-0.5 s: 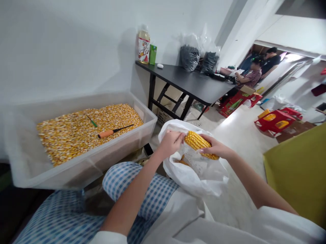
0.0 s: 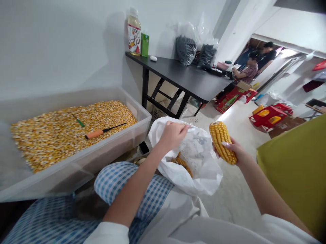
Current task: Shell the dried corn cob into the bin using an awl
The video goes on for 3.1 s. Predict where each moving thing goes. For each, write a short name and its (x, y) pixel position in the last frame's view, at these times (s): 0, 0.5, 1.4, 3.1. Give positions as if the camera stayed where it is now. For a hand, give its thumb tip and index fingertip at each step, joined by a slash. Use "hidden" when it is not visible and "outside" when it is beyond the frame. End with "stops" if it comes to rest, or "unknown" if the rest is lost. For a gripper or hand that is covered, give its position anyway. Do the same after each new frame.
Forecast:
dried yellow corn cob: (223, 143) (208, 133) (197, 129) (227, 121)
left hand: (188, 128)/(184, 134) (192, 131)/(193, 118) (198, 149)/(191, 147) (186, 142)/(195, 138)
right hand: (221, 145)/(214, 139) (211, 131)/(202, 132) (204, 122)/(188, 124) (232, 119)/(223, 116)

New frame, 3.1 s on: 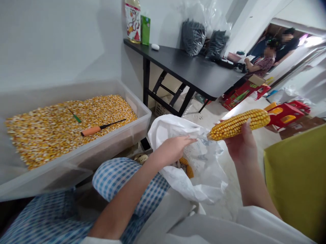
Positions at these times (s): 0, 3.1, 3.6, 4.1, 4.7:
dried yellow corn cob: (239, 124) hidden hidden (34, 142) (34, 142)
dried yellow corn cob: hidden hidden hidden (182, 161) (174, 144)
white woven sack: (189, 159) (190, 139) (188, 138) (183, 146) (172, 150)
left hand: (187, 146)/(198, 141) (191, 167)/(187, 171) (192, 167)/(188, 172) (170, 171)/(172, 170) (165, 155)/(165, 144)

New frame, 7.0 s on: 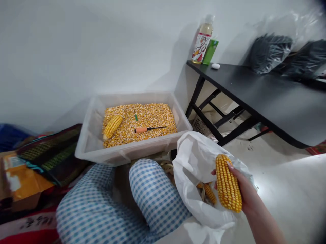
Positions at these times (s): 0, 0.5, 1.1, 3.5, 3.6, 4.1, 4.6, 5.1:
dried yellow corn cob: (228, 184) (206, 170) (171, 107) (164, 108) stops
dried yellow corn cob: hidden hidden hidden (221, 191) (220, 190) (206, 171) (188, 164) (156, 160)
right hand: (227, 165)/(218, 166) (213, 159)/(205, 157) (220, 167)/(209, 161) (206, 183)/(211, 180) (212, 186)/(214, 182) (215, 170)/(207, 161) (193, 160)/(186, 150) (152, 166)/(155, 147)

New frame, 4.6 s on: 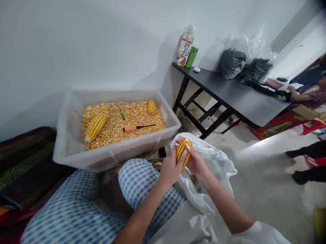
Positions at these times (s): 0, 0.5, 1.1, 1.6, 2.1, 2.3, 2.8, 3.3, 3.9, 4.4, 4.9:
dried yellow corn cob: (151, 106) (151, 106) (151, 106) (151, 106) (151, 106) (151, 106) (151, 106) (151, 106) (151, 106) (151, 106) (149, 113)
dried yellow corn cob: (183, 153) (144, 152) (128, 149) (104, 150) (97, 144) (107, 146) (113, 156) (113, 148) (117, 139) (128, 109) (131, 110)
left hand: (184, 155)/(181, 149) (143, 142)/(145, 133) (127, 142)/(129, 140) (104, 149)/(101, 145) (85, 140)/(95, 138) (100, 147)/(97, 146) (100, 156)/(99, 172) (97, 151)/(104, 173) (92, 153)/(97, 164) (96, 145)/(103, 155) (106, 147)/(112, 157)
right hand: (187, 148)/(179, 142) (152, 158)/(151, 142) (142, 163)/(140, 147) (130, 167)/(121, 148) (122, 155)/(116, 144) (129, 155)/(122, 146) (137, 160)/(125, 154) (140, 162)/(126, 143) (138, 155)/(135, 135) (139, 105)/(144, 106) unknown

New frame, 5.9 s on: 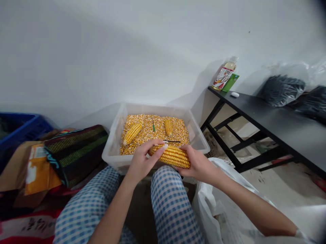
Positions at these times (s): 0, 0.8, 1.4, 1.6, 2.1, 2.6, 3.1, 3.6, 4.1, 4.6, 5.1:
dried yellow corn cob: (170, 156) (170, 146) (170, 147) (175, 143) (173, 142) (170, 149) (164, 157) (170, 156) (172, 154) (178, 145) (177, 147)
left hand: (162, 148)/(165, 144) (151, 145)/(157, 156) (134, 141)/(137, 155) (138, 145)/(141, 159) (160, 151)/(163, 165) (130, 137)/(136, 151) (136, 138)/(134, 153) (129, 140)/(131, 160) (153, 145)/(154, 160) (141, 144)/(144, 159) (137, 145)/(139, 160)
right hand: (178, 170)/(178, 151) (177, 158)/(181, 149) (177, 154)/(178, 151) (180, 150)/(182, 148) (179, 146)/(178, 148) (178, 153)/(178, 153) (174, 166)/(176, 157) (176, 172)/(180, 152) (179, 168)/(176, 154) (182, 159)/(187, 142) (180, 160)/(187, 144)

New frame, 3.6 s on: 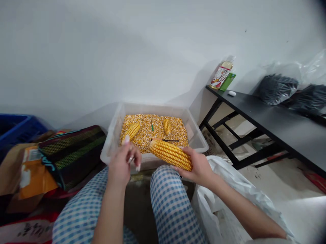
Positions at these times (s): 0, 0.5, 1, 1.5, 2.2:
dried yellow corn cob: (171, 155) (172, 152) (178, 144) (176, 146) (177, 143)
left hand: (129, 140)/(132, 159) (153, 145)/(154, 160) (141, 144)/(144, 158) (137, 144)/(139, 160) (169, 154)/(168, 165)
right hand: (176, 170)/(180, 150) (179, 166)/(176, 152) (182, 157)/(187, 141) (180, 159)/(187, 142) (189, 144)/(187, 144)

